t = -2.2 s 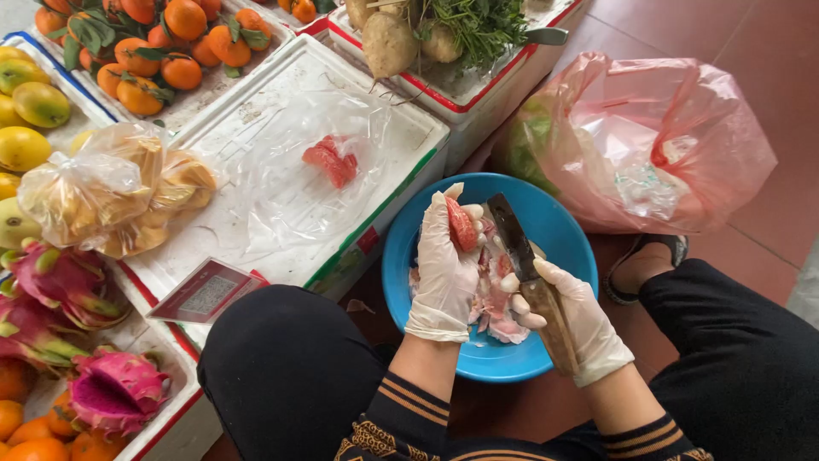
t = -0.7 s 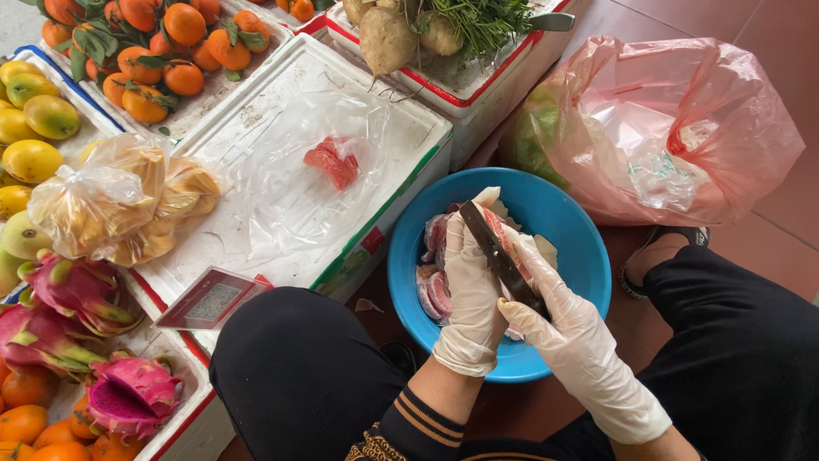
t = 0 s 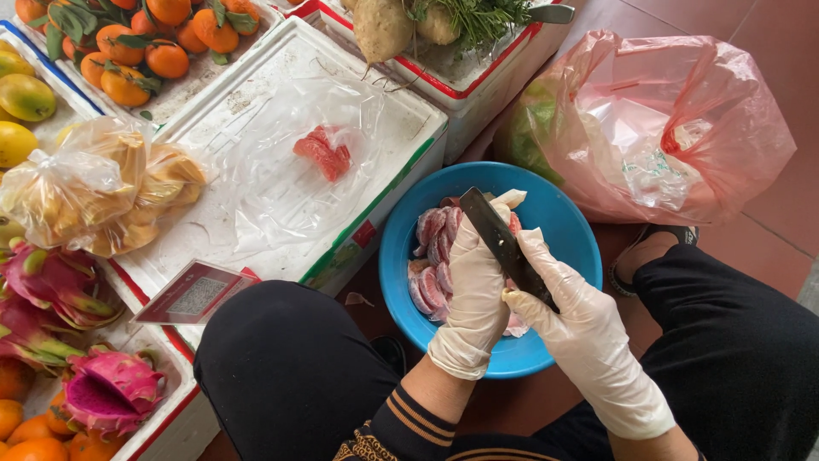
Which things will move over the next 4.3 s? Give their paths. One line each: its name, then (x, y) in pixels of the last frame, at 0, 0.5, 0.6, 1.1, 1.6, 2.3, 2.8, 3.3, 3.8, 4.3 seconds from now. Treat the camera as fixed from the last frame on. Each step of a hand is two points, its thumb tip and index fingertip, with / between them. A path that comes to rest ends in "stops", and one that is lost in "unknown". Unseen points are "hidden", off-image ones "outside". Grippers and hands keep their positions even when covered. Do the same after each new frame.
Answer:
wooden-handled knife: (525, 277) (598, 283) (547, 293) (538, 295) (533, 278) (566, 258) (485, 320) stops
pink pomelo segment: (513, 227) (507, 242) (501, 236) (501, 228) (523, 238) (498, 241) (452, 226) (439, 214) (300, 147) (307, 149)
left hand: (498, 216)/(520, 199) (499, 208)/(520, 198) (488, 205)/(510, 192) (487, 205)/(509, 188) (513, 215)/(535, 205) (487, 206)/(514, 198) (426, 196)/(438, 184) (384, 205)/(379, 183) (378, 217)/(378, 201) (386, 211)/(385, 197)
right hand: (509, 305)/(525, 238) (585, 279)/(565, 233) (544, 326)/(542, 234) (522, 325)/(540, 233) (521, 315)/(532, 236) (562, 255)/(562, 196) (485, 270)/(495, 271) (434, 230)/(446, 175) (293, 152)/(278, 106) (308, 153)/(265, 104)

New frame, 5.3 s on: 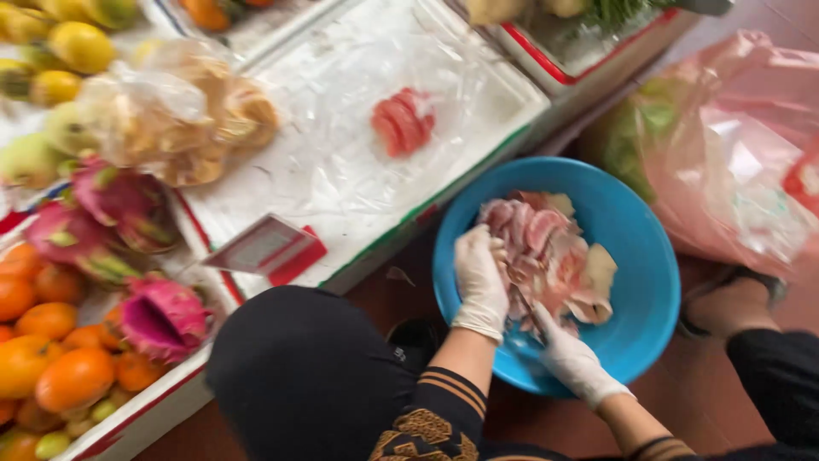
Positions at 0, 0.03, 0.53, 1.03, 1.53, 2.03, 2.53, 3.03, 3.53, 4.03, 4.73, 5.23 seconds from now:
wooden-handled knife: (530, 316) (533, 319) (591, 282) (675, 263) (692, 270) (668, 365) (629, 403) (614, 393) (615, 363) (614, 342) (698, 359) (714, 347)
pink pomelo segment with membrane: (544, 232) (544, 232) (544, 232) (537, 219) (571, 212) (640, 247) (595, 286) (588, 290) (607, 295) (613, 303) (622, 333) (629, 351)
left hand: (482, 230)/(483, 230) (485, 231)/(484, 231) (499, 233)/(499, 238) (533, 239)/(541, 215) (577, 216)/(566, 202) (591, 195)/(623, 193) (555, 222)/(587, 222) (551, 229)/(583, 230) (577, 247)/(589, 241) (617, 268)/(610, 254) (629, 270)/(662, 275) (649, 293)/(669, 312)
right hand: (526, 362)/(536, 310) (525, 363)/(535, 313) (582, 278)/(580, 269) (673, 234)/(635, 266) (707, 244)/(630, 251) (616, 364)/(645, 281) (587, 403)/(618, 314) (578, 397)/(607, 316) (575, 371)/(621, 288) (591, 358)/(615, 298) (709, 331)/(664, 301) (721, 321)/(682, 265)

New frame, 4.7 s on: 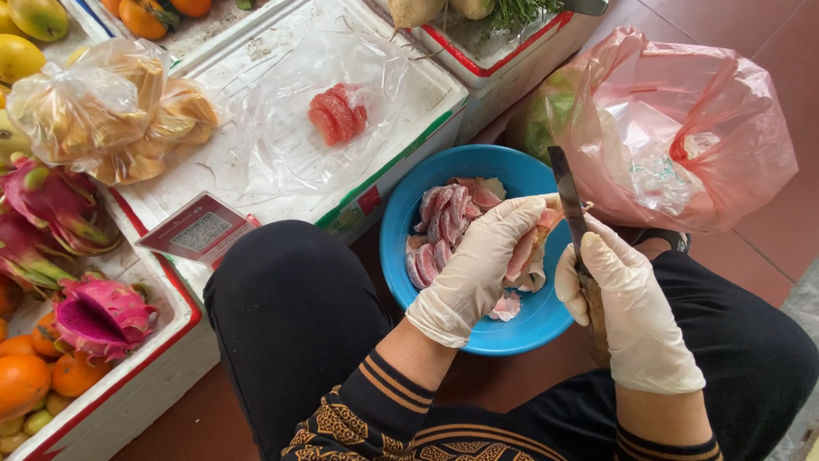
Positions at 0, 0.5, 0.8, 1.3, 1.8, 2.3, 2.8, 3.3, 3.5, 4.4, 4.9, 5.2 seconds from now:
wooden-handled knife: (582, 254) (590, 239) (598, 253) (555, 258) (558, 249) (570, 250) (585, 262) hidden hidden (497, 294) stops
pink pomelo segment with membrane: (526, 247) (528, 254) (520, 247) (503, 238) (508, 241) (517, 246) (543, 236) (549, 299) (500, 238) (497, 219) (508, 226) (522, 230)
left hand: (530, 202)/(557, 205) (544, 214)/(563, 229) (535, 215)/(551, 216) (513, 186)/(537, 208) (517, 190)/(541, 203) (531, 207)/(547, 220) (542, 267)/(557, 246) (569, 286)/(582, 283) (511, 194)/(532, 221) (482, 181)/(512, 186) (500, 189)/(510, 191) (528, 208)/(536, 195)
right hand: (592, 236)/(560, 224) (597, 223)/(568, 192) (611, 241)/(568, 195) (532, 285)/(559, 208) (539, 278)/(562, 201) (565, 249)/(551, 213) (594, 252)/(560, 248) (555, 197)/(553, 181) (511, 240)/(507, 231) (510, 231)/(509, 216) (526, 228)/(524, 222) (527, 224)/(525, 216)

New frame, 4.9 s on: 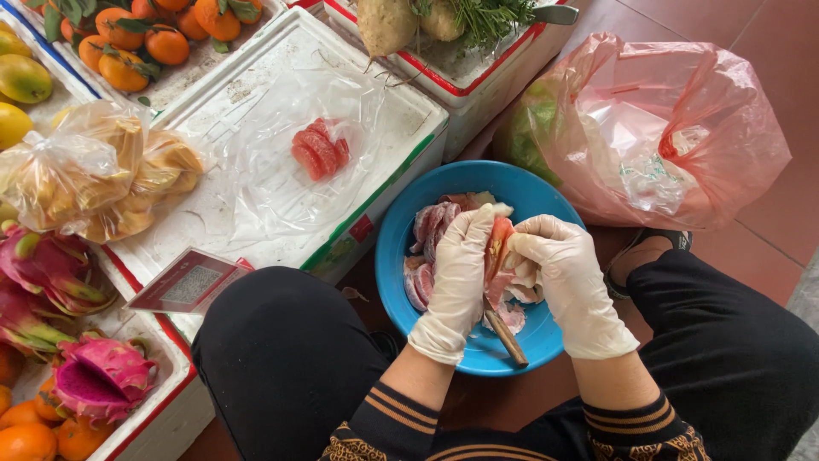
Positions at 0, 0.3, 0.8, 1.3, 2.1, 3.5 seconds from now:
pink pomelo segment with membrane: (498, 243) (512, 247) (513, 251) (507, 250) (507, 245) (480, 239)
left hand: (486, 208)/(496, 208) (515, 226)/(522, 211) (510, 221)/(521, 222) (499, 217)/(518, 225) (499, 217)/(515, 213) (460, 198)/(467, 203)
right hand: (516, 243)/(513, 237) (517, 239)/(514, 231) (518, 240)/(516, 228) (546, 234)/(539, 236) (514, 238)/(510, 234) (493, 256)/(494, 243)

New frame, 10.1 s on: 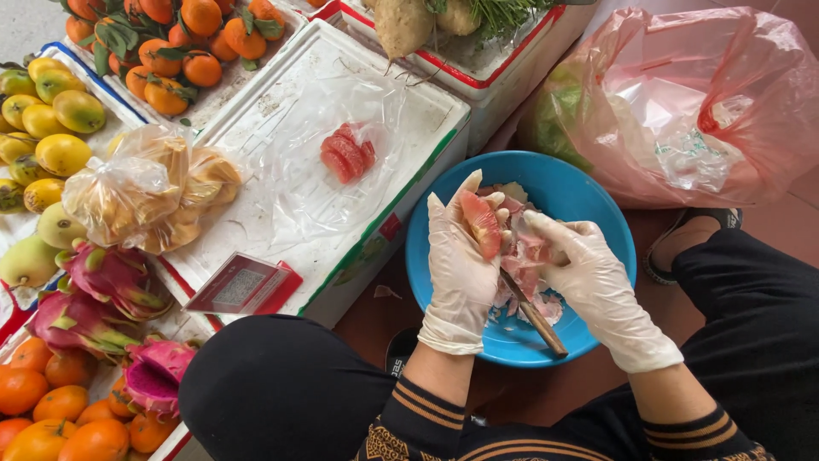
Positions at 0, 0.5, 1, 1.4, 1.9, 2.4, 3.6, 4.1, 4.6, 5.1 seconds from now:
pink pomelo segment with membrane: (481, 224) (510, 223) (517, 222) (530, 223) (534, 227) (538, 228) (535, 224) (540, 226) (511, 225) (526, 226)
left hand: (431, 197)/(476, 176) (482, 198)/(499, 177) (511, 211)/(512, 187) (518, 210)/(515, 184) (527, 213)/(522, 187) (529, 213)/(525, 187) (529, 210)/(523, 183) (532, 213)/(528, 186) (506, 213)/(506, 188) (517, 214)/(512, 187)
right hand: (536, 268)/(531, 230) (527, 231)/(524, 216) (554, 229)/(548, 228) (553, 238)/(547, 219) (557, 241)/(549, 221) (560, 237)/(551, 220) (555, 236)/(548, 216) (560, 234)/(553, 217) (539, 263)/(543, 265) (547, 231)/(547, 219)

